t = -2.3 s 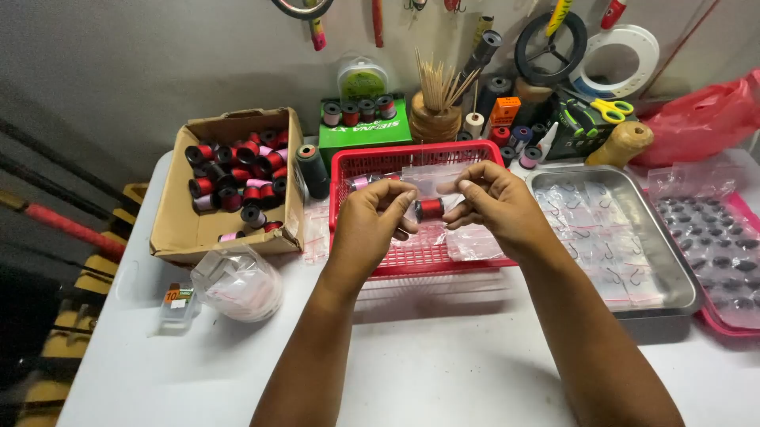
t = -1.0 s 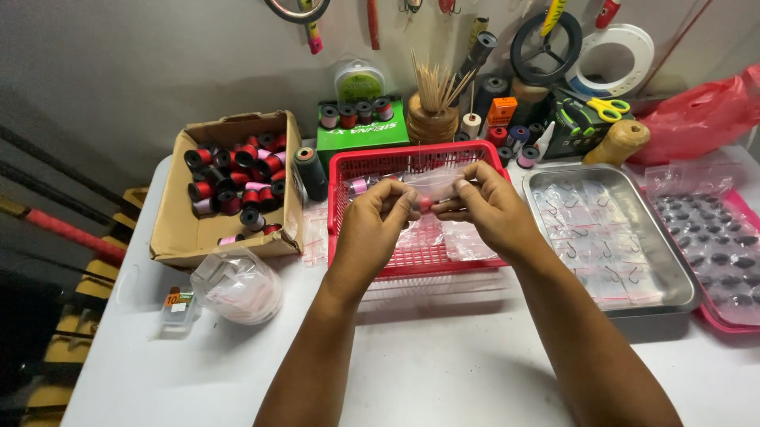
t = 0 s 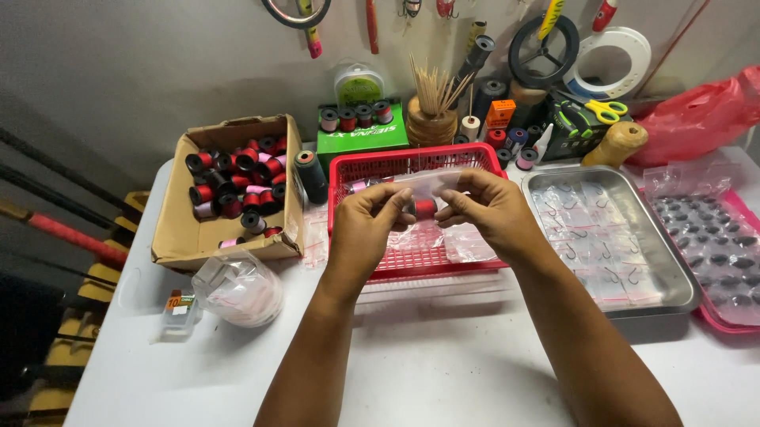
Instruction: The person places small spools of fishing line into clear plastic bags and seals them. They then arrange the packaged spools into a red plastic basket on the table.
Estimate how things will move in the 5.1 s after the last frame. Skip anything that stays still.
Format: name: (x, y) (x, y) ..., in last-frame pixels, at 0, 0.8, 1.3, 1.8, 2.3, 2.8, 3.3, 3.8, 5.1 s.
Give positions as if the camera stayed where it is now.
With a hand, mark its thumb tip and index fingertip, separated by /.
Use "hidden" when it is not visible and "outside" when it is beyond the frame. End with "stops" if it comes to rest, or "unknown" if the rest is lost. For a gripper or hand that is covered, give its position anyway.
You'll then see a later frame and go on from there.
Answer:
left hand: (408, 195)/(416, 193) (407, 191)/(413, 196) (415, 194)/(424, 191) (408, 203)/(405, 195) (399, 193)/(400, 185) (401, 190)/(405, 188) (398, 188)/(400, 186) (401, 190)/(403, 189) (412, 191)/(416, 192)
right hand: (443, 192)/(438, 182) (446, 191)/(435, 190) (444, 189)/(435, 189) (449, 184)/(440, 182) (450, 189)/(446, 187) (448, 187)/(444, 186) (455, 183)/(449, 184) (449, 189)/(444, 183) (446, 193)/(443, 183)

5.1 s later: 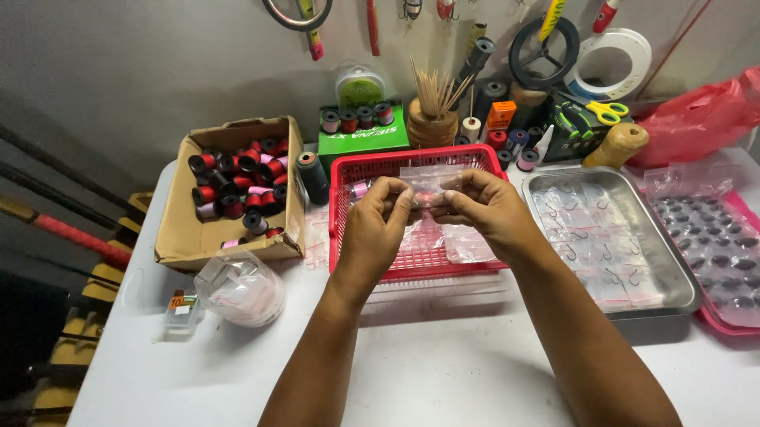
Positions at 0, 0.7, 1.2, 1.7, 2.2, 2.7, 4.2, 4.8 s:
right hand: (446, 194)/(444, 185) (460, 177)/(451, 182) (465, 178)/(461, 175) (467, 177)/(465, 174) (467, 182)/(467, 181) (463, 186)/(459, 181) (460, 184)/(445, 186) (466, 182)/(462, 177)

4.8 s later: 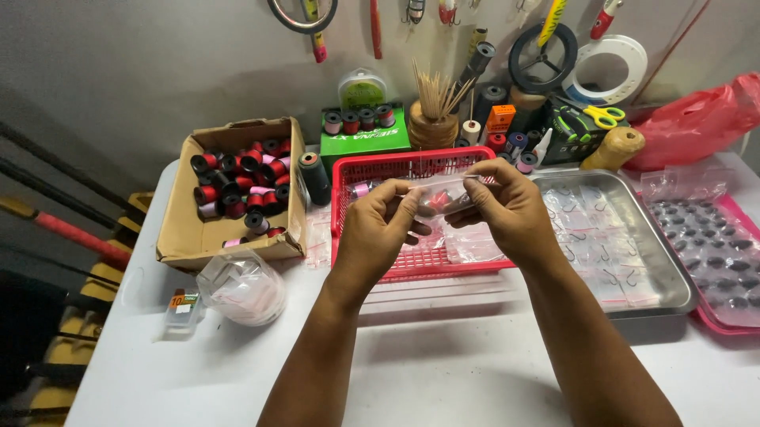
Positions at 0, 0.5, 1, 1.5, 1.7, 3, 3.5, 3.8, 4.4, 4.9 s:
red line spool in clear zip bag: (439, 199) (438, 215) (437, 215) (441, 205) (437, 206) (425, 231) (431, 233) (431, 231) (430, 227) (433, 233)
left hand: (421, 192)/(429, 193) (420, 194)/(428, 197) (417, 194)/(425, 197) (411, 182)/(430, 184) (413, 184)/(437, 187) (442, 209)/(442, 206) stops
right hand: (468, 181)/(463, 176) (473, 185)/(474, 183) (480, 178)/(472, 182) (427, 213)/(430, 180) (435, 200)/(430, 188) (440, 209)/(441, 197) (442, 216)/(445, 212) (444, 215)/(447, 211) (442, 217)/(444, 216) (450, 217)/(449, 219)

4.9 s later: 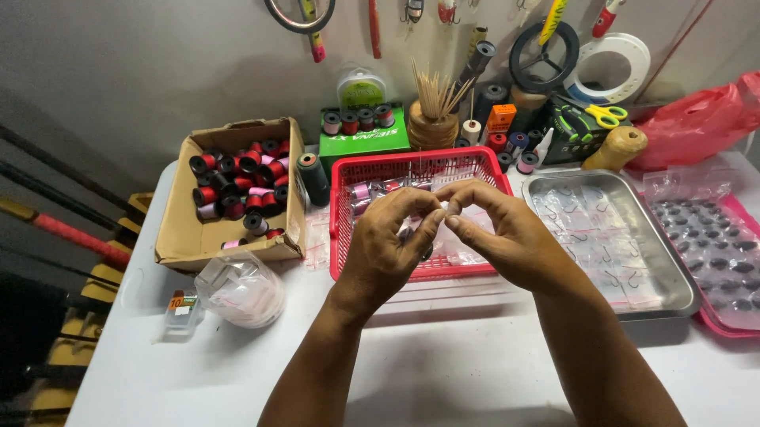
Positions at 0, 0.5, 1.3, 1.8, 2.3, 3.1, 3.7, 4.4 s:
red line spool in clear zip bag: (431, 236) (429, 234) (437, 224) (433, 229) (441, 228) (446, 229) (455, 237) (442, 245)
left hand: (443, 212)/(442, 214) (434, 204)/(436, 209) (431, 199)/(429, 192) (428, 193)/(428, 192) (430, 192)/(428, 190) (438, 201)/(433, 195) (448, 212)/(441, 198) (450, 217)/(447, 209)
right hand: (449, 221)/(448, 222) (444, 221)/(445, 212) (465, 197)/(463, 192) (474, 190)/(473, 183) (473, 199)/(475, 187) (473, 198)/(473, 193) (468, 204)/(467, 201) (444, 219)/(446, 214)

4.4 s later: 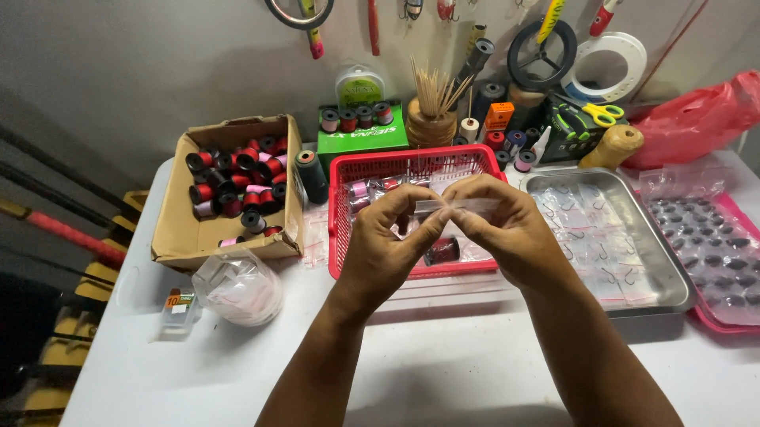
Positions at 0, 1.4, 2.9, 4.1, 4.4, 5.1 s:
red line spool in clear zip bag: (443, 242) (434, 242) (440, 225) (457, 270) (444, 287) (509, 193)
left hand: (451, 213)/(448, 206) (451, 229)/(443, 222) (436, 232)/(431, 196) (432, 279)/(442, 275) (430, 297)/(440, 294) (381, 281)/(388, 273)
right hand: (444, 216)/(447, 211) (462, 216)/(464, 211) (468, 210)/(466, 203) (468, 292)/(458, 267) (440, 303)/(439, 292) (514, 189)/(507, 198)

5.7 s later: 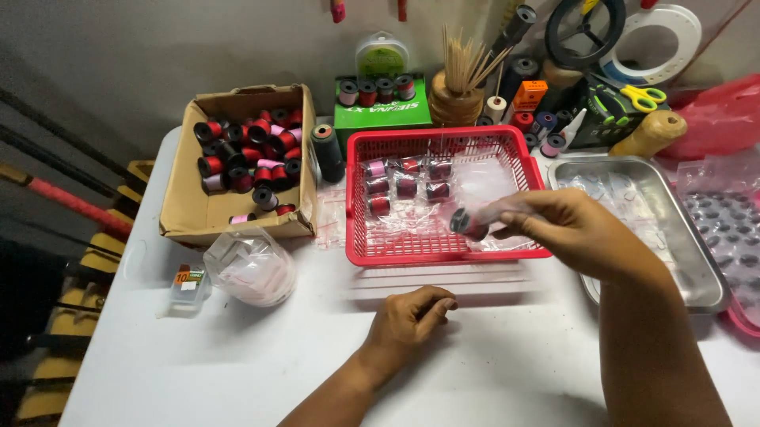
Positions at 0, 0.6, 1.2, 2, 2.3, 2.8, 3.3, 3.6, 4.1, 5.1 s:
red line spool in clear zip bag: (473, 222) (407, 199) (407, 206) stops
left hand: (449, 304)/(453, 305) (444, 297)/(447, 297) (444, 298)/(447, 295) (447, 300)/(447, 296) (452, 293)/(458, 299) (398, 214)/(398, 217) (399, 217)/(393, 220) (444, 252)/(438, 250) (436, 344)/(420, 292) (440, 354)/(427, 304)
right hand: (502, 221)/(473, 219) (406, 188)/(398, 192) (417, 223)/(418, 226) (399, 218)/(403, 209) (519, 164)/(505, 158) (552, 174)/(540, 170) (569, 172)/(556, 164) (478, 300)/(466, 291) (445, 332)/(455, 321) (433, 323)/(436, 303)

